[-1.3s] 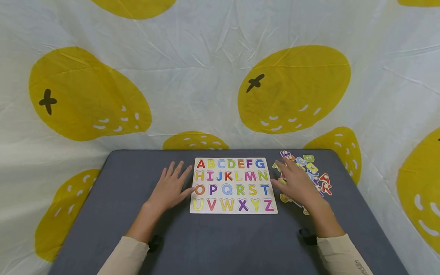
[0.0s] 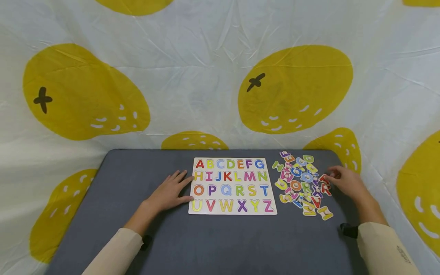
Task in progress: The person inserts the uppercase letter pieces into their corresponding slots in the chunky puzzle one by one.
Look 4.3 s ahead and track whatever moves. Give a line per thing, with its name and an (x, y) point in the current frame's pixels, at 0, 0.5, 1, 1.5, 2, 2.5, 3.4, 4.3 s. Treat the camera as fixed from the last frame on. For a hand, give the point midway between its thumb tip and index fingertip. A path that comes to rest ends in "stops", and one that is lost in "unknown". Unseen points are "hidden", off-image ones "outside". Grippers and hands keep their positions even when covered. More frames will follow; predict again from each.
red letter A piece: (324, 179) (324, 178) (324, 175) (298, 167) (264, 163) (231, 163) (199, 164) (199, 164)
right hand: (332, 175) (330, 179) (330, 175) (304, 168) (269, 164) (234, 164) (203, 164) (204, 163)

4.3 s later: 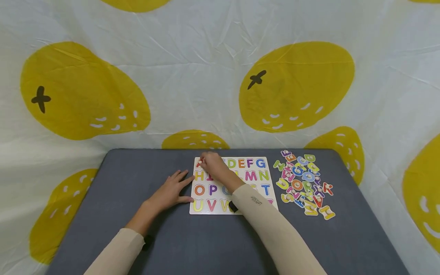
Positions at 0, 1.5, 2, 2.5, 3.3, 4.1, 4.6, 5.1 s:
yellow letter B piece: (313, 167) (313, 167) (313, 167) (314, 168) (300, 162) (258, 162) (223, 163) (210, 164)
right hand: (204, 162) (294, 157) (319, 163) (320, 168) (308, 163) (263, 160) (226, 162) (214, 163)

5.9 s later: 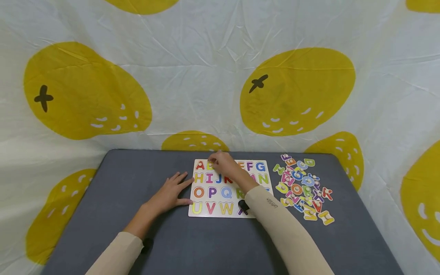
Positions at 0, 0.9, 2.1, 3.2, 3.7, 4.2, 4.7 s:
light blue letter C piece: (302, 165) (302, 165) (301, 165) (281, 162) (252, 164) (226, 165) (220, 165)
right hand: (214, 163) (256, 159) (307, 164) (286, 163) (256, 164) (230, 166) (224, 166)

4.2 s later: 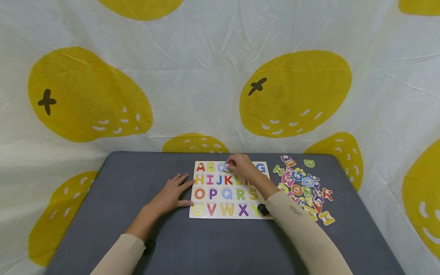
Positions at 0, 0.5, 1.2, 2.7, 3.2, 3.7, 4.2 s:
green letter D piece: (309, 163) (309, 163) (309, 163) (308, 162) (308, 163) (297, 160) (271, 161)
right hand: (231, 167) (224, 168) (233, 161) (315, 162) (316, 164) (303, 162) (277, 163)

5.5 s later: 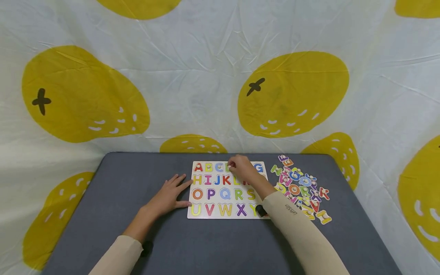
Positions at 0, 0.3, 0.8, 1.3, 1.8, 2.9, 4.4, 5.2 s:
orange letter E piece: (287, 162) (287, 162) (287, 162) (287, 162) (287, 162) (288, 162) (240, 167) (240, 167)
right hand: (233, 168) (232, 168) (237, 164) (260, 160) (289, 159) (293, 163) (245, 168) (250, 167)

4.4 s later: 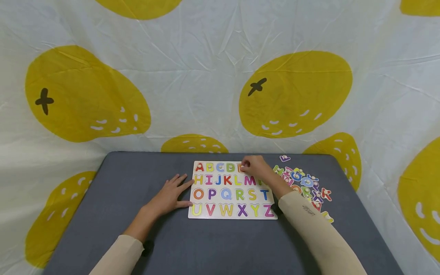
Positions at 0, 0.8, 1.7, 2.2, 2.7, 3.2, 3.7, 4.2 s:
purple letter F piece: (285, 158) (285, 158) (285, 158) (284, 160) (282, 160) (271, 163) (255, 166) (249, 167)
right hand: (246, 168) (251, 167) (290, 157) (290, 159) (288, 160) (276, 163) (259, 167) (253, 168)

